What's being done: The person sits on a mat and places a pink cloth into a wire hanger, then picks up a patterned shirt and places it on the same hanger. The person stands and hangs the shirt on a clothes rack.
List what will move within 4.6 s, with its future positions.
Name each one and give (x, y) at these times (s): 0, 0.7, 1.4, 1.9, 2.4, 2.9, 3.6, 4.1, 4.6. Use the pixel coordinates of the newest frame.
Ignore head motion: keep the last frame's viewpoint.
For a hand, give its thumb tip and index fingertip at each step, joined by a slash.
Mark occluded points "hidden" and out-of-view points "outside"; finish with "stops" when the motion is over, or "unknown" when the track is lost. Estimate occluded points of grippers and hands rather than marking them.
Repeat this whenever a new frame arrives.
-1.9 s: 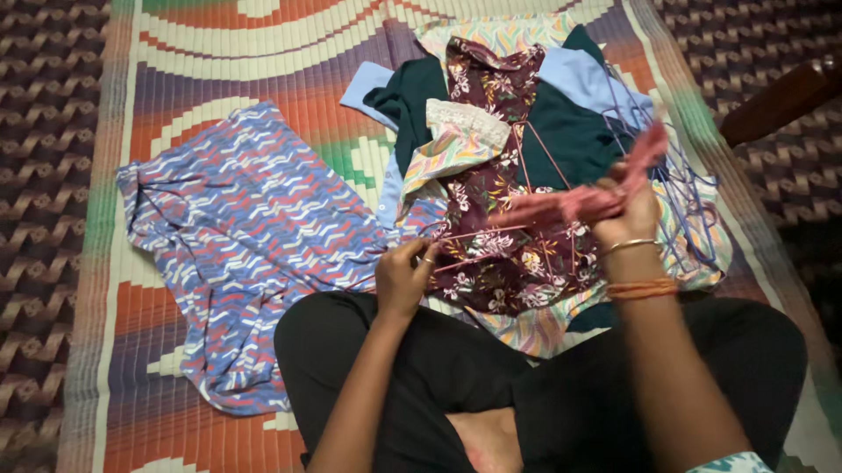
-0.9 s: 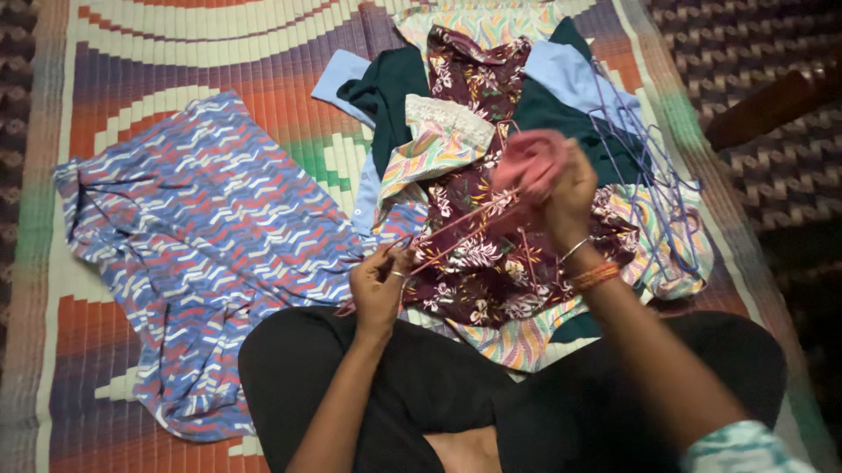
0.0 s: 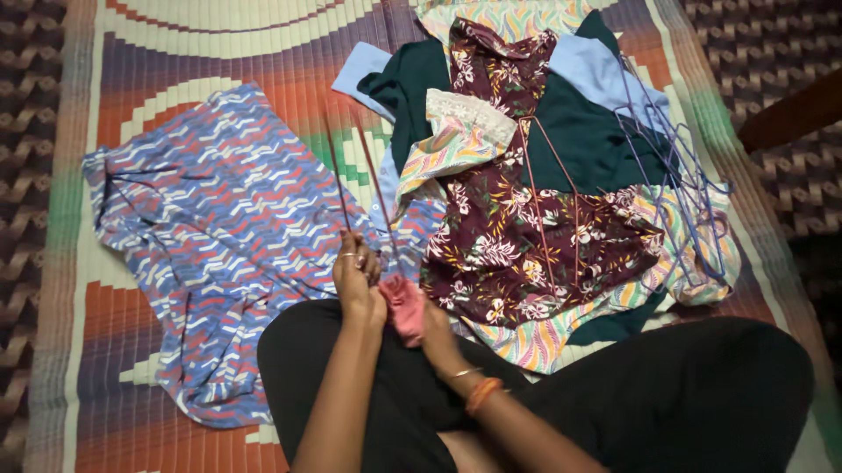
pink cloth: (405, 309) (506, 252) (424, 280) (518, 268) (497, 269) (501, 236) (437, 215) (464, 271) (506, 262)
pink wire hanger: (372, 236) (410, 233) (400, 241) (442, 282) (410, 278) (410, 278) (410, 278) (406, 264) (439, 268)
left hand: (343, 236)/(362, 243) (368, 248)/(378, 243) (387, 243)/(385, 222) (440, 265)/(438, 258) (383, 257)/(379, 251) (278, 261)/(282, 255) (120, 311)/(97, 282) (397, 246)/(396, 218) (440, 261)/(437, 238)
right hand: (425, 299)/(408, 294) (510, 238)/(498, 232) (437, 315)/(443, 271) (512, 274)/(521, 243) (488, 282)/(493, 265) (491, 246)/(500, 229) (430, 234)/(446, 217) (475, 290)/(477, 260) (519, 271)/(510, 243)

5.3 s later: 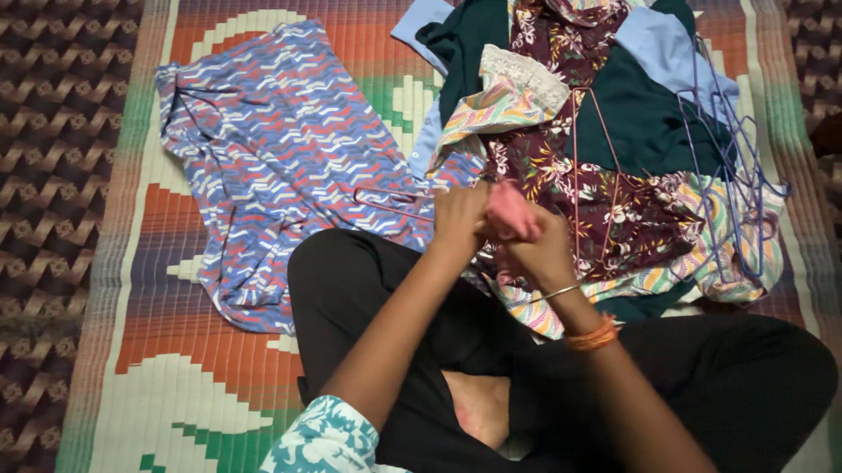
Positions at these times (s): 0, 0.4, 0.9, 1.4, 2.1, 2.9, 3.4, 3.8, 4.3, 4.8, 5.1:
pink cloth: (510, 213) (540, 211) (716, 200) (563, 223) (589, 206) (646, 202) (686, 208) (566, 186) (551, 198) (652, 167) (569, 205)
pink wire hanger: (447, 214) (448, 213) (455, 212) (467, 231) (473, 229) (522, 246) (480, 198) (507, 255) (490, 261) (494, 257) (487, 273)
left hand: (483, 218)/(482, 195) (490, 197)/(485, 197) (501, 194)/(488, 196) (510, 204)/(486, 212) (505, 194)/(488, 210) (508, 194)/(519, 217) (507, 193)/(503, 179) (536, 229)/(534, 229) (535, 251)/(534, 254) (534, 252)/(535, 244) (544, 265)/(546, 264)
right hand: (501, 234)/(505, 218) (537, 217)/(535, 213) (681, 192)/(698, 185) (570, 224)/(578, 216) (583, 199)/(597, 179) (648, 196)/(618, 195) (646, 210)/(622, 213) (551, 202)/(554, 192) (555, 231)/(554, 204) (683, 163)/(659, 148) (593, 190)/(581, 183)

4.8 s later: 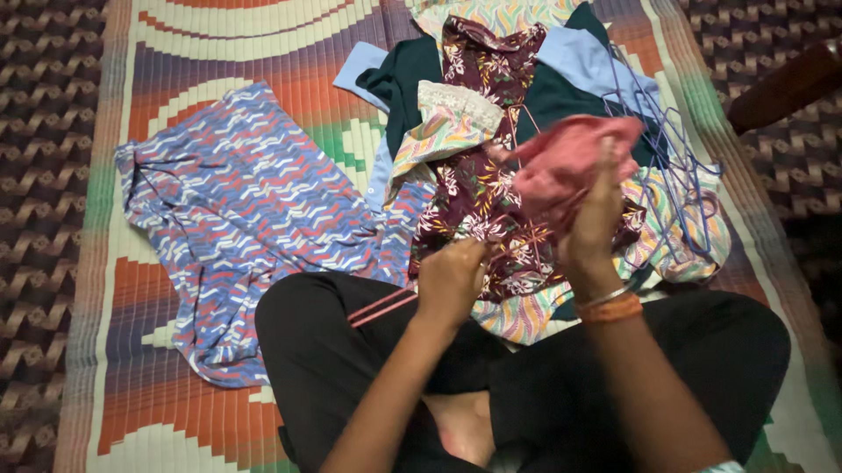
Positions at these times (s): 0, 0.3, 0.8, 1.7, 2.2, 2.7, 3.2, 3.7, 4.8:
pink cloth: (570, 164) (507, 209) (559, 187) (509, 220) (486, 232) (457, 253) (547, 204) (642, 127) (514, 240)
pink wire hanger: (454, 269) (451, 286) (449, 269) (443, 280) (428, 296) (437, 284) (463, 271) (476, 243) (477, 244)
left hand: (487, 257)/(487, 250) (500, 269)/(502, 267) (492, 262)/(490, 257) (458, 265)/(456, 255) (455, 267)/(454, 258) (455, 262)/(451, 256) (470, 265)/(474, 251) (445, 222)/(456, 212) (480, 240)/(466, 226)
right hand: (592, 156)/(573, 147) (523, 192)/(513, 188) (531, 208)/(526, 199) (489, 242)/(481, 241) (459, 243)/(461, 241) (457, 268)/(465, 248) (551, 198)/(561, 193) (623, 110)/(614, 102) (522, 235)/(515, 222)

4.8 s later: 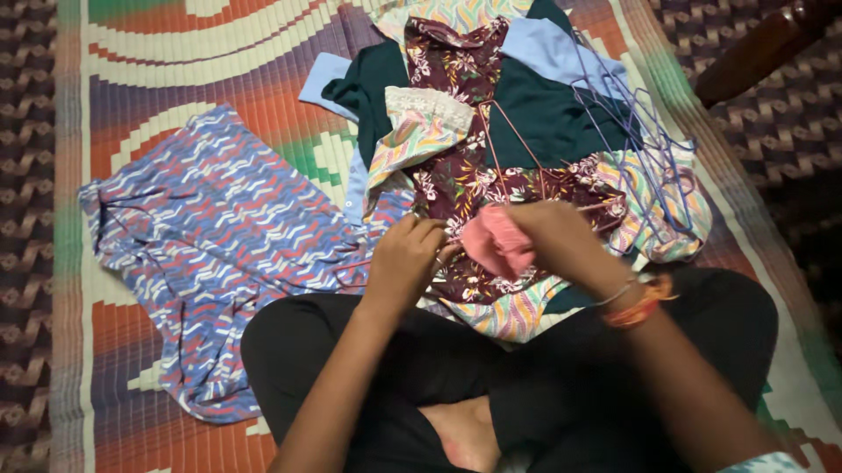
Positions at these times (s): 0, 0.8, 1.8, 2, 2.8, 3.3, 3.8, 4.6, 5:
pink cloth: (497, 242) (553, 201) (467, 218) (494, 222) (524, 198) (501, 213) (517, 188) (459, 206) (429, 206)
pink wire hanger: (460, 250) (502, 217) (468, 239) (468, 238) (456, 255) (452, 263) (449, 265) (409, 266) (397, 260)
left hand: (462, 246)/(448, 233) (450, 236)/(457, 241) (442, 185)/(454, 184) (437, 191)/(461, 190) (402, 220)/(432, 245) (406, 230)/(431, 254) (389, 236)/(418, 259) (322, 252)/(372, 268) (328, 243)/(369, 267)
right hand: (504, 236)/(496, 224) (597, 173)/(581, 161) (465, 251)/(482, 205) (486, 237)/(505, 195) (532, 167)/(523, 188) (494, 215)/(507, 198) (494, 187)/(496, 191) (469, 213)/(460, 198) (451, 217)/(450, 208)

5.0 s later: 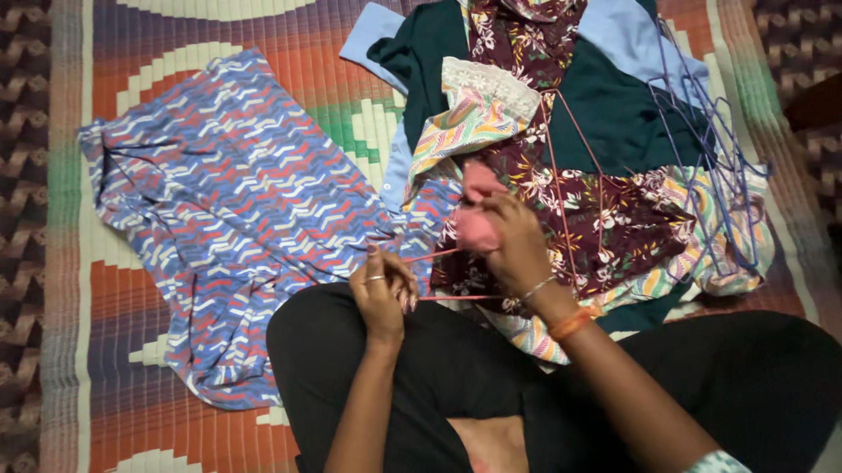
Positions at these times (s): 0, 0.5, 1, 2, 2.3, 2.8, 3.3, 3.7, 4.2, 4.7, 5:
pink cloth: (478, 213) (508, 200) (510, 223) (547, 256) (543, 226) (541, 255) (563, 268) (603, 252) (633, 249) stops
pink wire hanger: (441, 276) (442, 286) (463, 316) (474, 309) (472, 305) (465, 302) (471, 300) (478, 291) (502, 302) (567, 284) (567, 284)
left hand: (368, 250)/(408, 278) (384, 247)/(410, 277) (395, 262)/(425, 281) (363, 260)/(414, 277) (383, 252)/(426, 274) (385, 247)/(422, 271) (383, 242)/(418, 275) (385, 239)/(422, 268) (415, 242)/(448, 260) (424, 275)/(420, 268) (419, 270)/(416, 263)
right hand: (502, 230)/(501, 218) (539, 170)/(527, 181) (512, 216)/(510, 211) (517, 246)/(517, 233) (542, 222)/(527, 207) (525, 250)/(531, 239) (559, 264)/(559, 235) (638, 220)/(620, 216) (545, 257)/(560, 229) (586, 227)/(608, 207) (540, 260)/(563, 226)

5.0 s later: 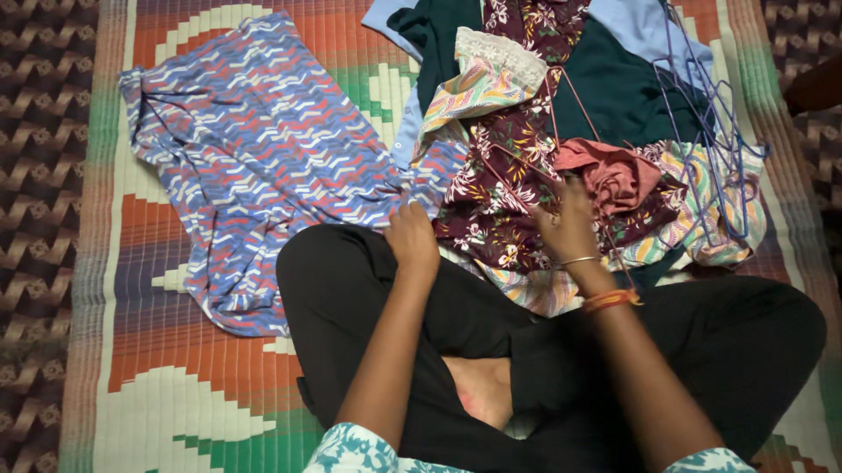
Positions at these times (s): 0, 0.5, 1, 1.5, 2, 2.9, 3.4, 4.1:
blue zigzag-patterned shirt: (266, 158) (271, 152) (346, 126) (423, 125) (454, 110) (747, 205) (625, 275) (533, 233)
left hand: (418, 217)/(415, 210) (412, 185)/(403, 174) (398, 209)/(390, 183) (417, 210)/(421, 170) (378, 190)/(395, 153) unknown
right hand: (533, 211)/(557, 180) (435, 168)/(421, 157) (565, 121)/(560, 114) (538, 203)/(547, 151) (669, 76)/(670, 94) unknown

